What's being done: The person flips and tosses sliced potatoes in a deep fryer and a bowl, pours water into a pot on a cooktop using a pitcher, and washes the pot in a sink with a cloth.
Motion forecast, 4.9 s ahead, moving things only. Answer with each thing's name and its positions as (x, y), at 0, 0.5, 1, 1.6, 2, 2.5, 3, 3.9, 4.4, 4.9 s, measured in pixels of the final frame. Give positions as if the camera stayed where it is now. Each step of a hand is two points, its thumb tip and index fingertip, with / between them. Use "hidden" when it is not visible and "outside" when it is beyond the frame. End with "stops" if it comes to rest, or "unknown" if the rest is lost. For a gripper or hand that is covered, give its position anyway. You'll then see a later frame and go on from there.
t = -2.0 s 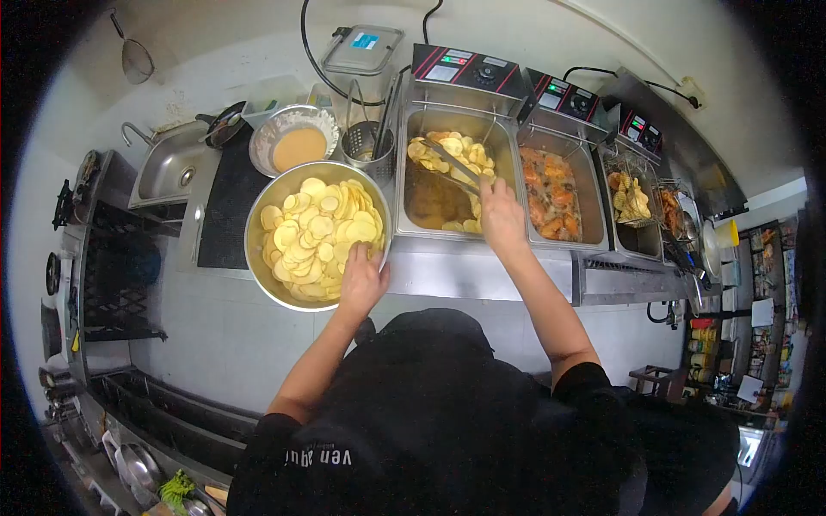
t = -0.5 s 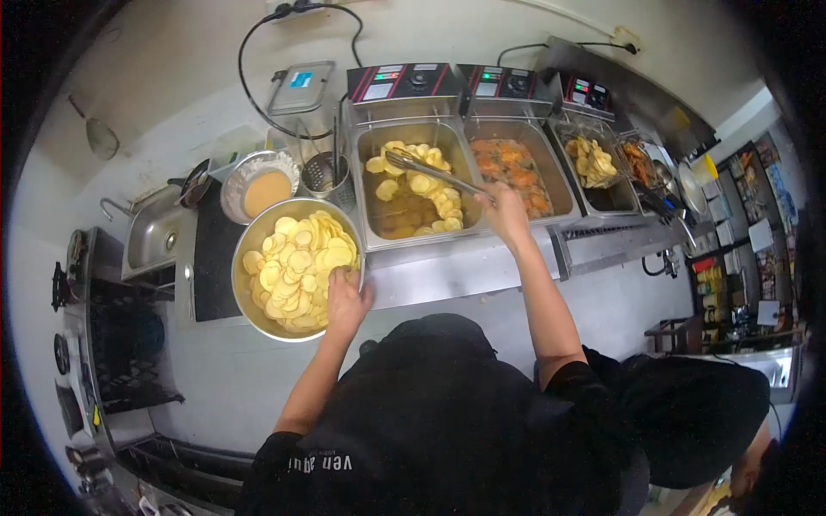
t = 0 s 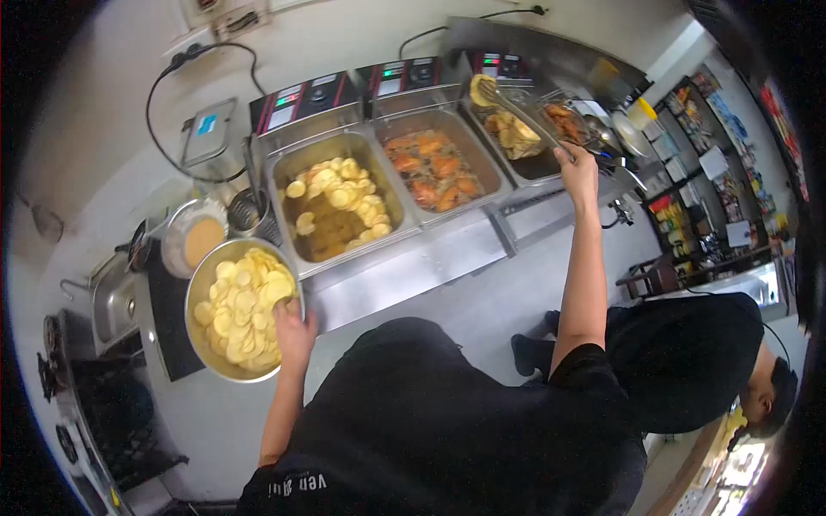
metal tongs: (524, 117) (438, 151) (351, 223) (370, 184) (377, 175) (360, 176) (328, 189) (320, 195) (367, 178) (551, 120)
right hand: (558, 149)/(564, 144) (478, 164)/(481, 152) (395, 229)/(395, 221) (412, 191)/(406, 177) (410, 185)/(421, 186) (388, 175)/(398, 194) (358, 182)/(368, 199) (355, 192)/(360, 201) (411, 187)/(411, 194) (575, 135)/(574, 143)

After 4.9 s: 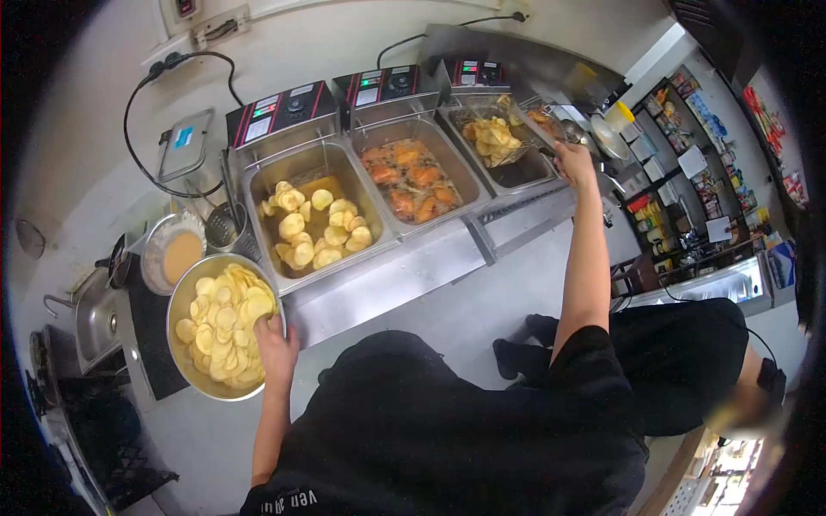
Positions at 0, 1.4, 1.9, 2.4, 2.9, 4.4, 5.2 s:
metal tongs: (530, 128) (307, 200) (368, 198) (360, 205) (350, 217) (337, 195) (526, 121)
right hand: (555, 143)/(553, 151) (332, 204)/(338, 213) (413, 183)/(402, 174) (396, 213)/(413, 208) (375, 216)/(388, 233) (371, 221)/(372, 208) (539, 145)/(540, 146)

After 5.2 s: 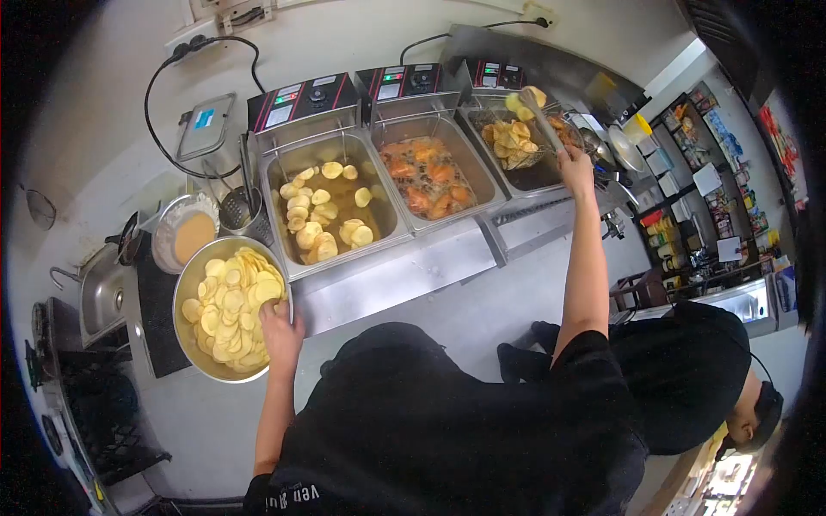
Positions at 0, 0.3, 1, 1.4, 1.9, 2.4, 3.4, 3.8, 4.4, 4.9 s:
metal tongs: (545, 125) (559, 127) (363, 175) (360, 189) (549, 135) (482, 139) (334, 236) (316, 215) (311, 205) (354, 197)
right hand: (556, 150)/(557, 151) (568, 143)/(578, 142) (381, 199)/(382, 192) (401, 206)/(401, 202) (562, 149)/(568, 141) (513, 152)/(513, 143) (369, 227)/(379, 246) (337, 217)/(343, 227) (332, 217)/(332, 219) (384, 220)/(384, 205)

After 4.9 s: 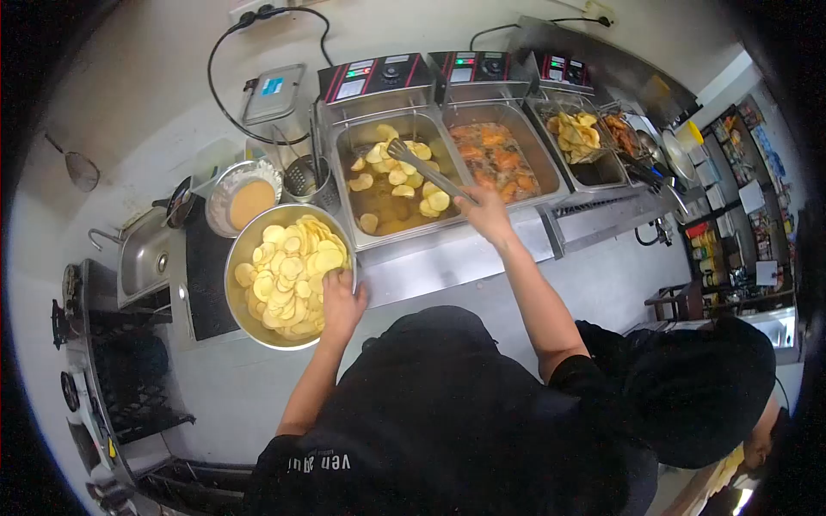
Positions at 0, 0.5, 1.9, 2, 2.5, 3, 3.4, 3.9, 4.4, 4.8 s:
metal tongs: (430, 173) (615, 129) (390, 169) (386, 172) (415, 173) (488, 171) (567, 152) (625, 130) (608, 140) (528, 152)
left hand: (362, 286)/(351, 274) (362, 285)/(352, 274) (357, 284)/(348, 276) (357, 285)/(347, 277) (366, 274)/(347, 258) (486, 229)/(492, 232) (571, 202)/(572, 209) (629, 182)/(623, 185) (616, 185)/(611, 193) (550, 202)/(545, 201)
right hand: (459, 198)/(459, 184) (625, 156)/(627, 155) (414, 176)/(417, 187) (414, 180)/(415, 191) (439, 207)/(450, 193) (506, 244)/(512, 232) (719, 212)/(718, 209) (696, 181)/(689, 183) (679, 164)/(675, 160) (548, 194)/(541, 201)

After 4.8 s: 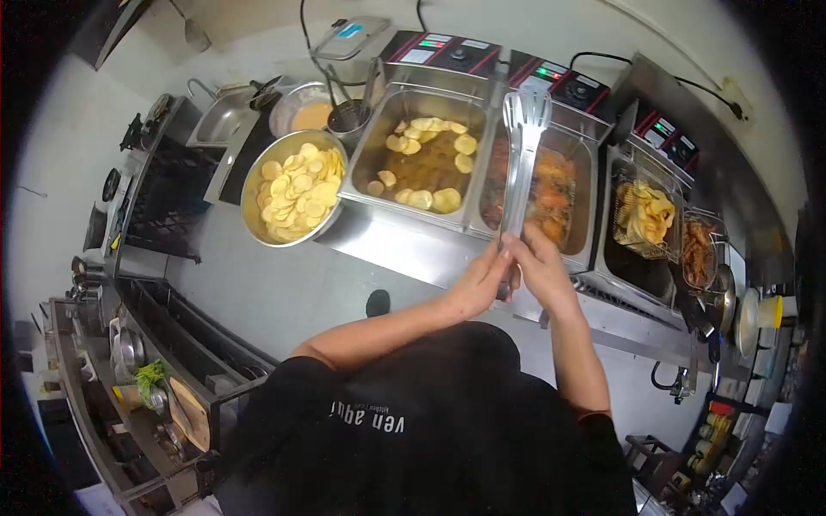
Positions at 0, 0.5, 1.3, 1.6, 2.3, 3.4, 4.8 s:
metal tongs: (519, 181) (382, 178) (403, 126) (405, 132) (507, 146) (432, 141) (668, 204)
left hand: (507, 248)/(516, 247) (308, 229)/(310, 222) (324, 227)/(321, 210) (324, 227)/(321, 210) (333, 225)/(322, 204) (330, 224)/(318, 203) unknown
right hand: (510, 238)/(504, 242) (413, 193)/(410, 178) (419, 150)/(422, 141) (422, 154)/(426, 150) (520, 184)/(535, 176) (456, 167)/(459, 159) (677, 253)/(689, 244)

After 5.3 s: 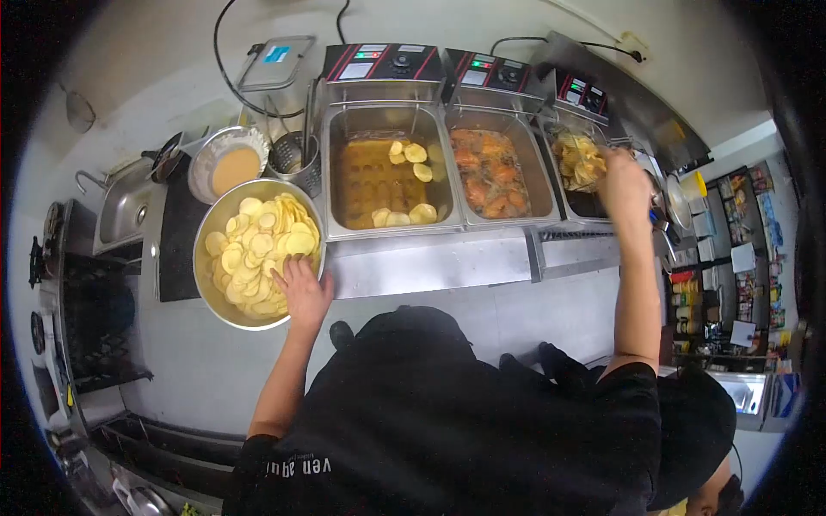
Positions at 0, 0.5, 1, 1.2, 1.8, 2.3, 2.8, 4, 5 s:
metal tongs: (587, 156) (421, 169) (414, 153) (423, 151) (574, 142) (549, 157) (433, 168) (379, 181) (584, 165)
right hand: (609, 166)/(610, 160) (442, 195)/(445, 186) (439, 174)/(442, 170) (450, 173)/(452, 174) (599, 184)/(604, 178) (581, 185)/(579, 165) (471, 169)/(470, 170) (412, 196)/(412, 193) (576, 187)/(582, 172)

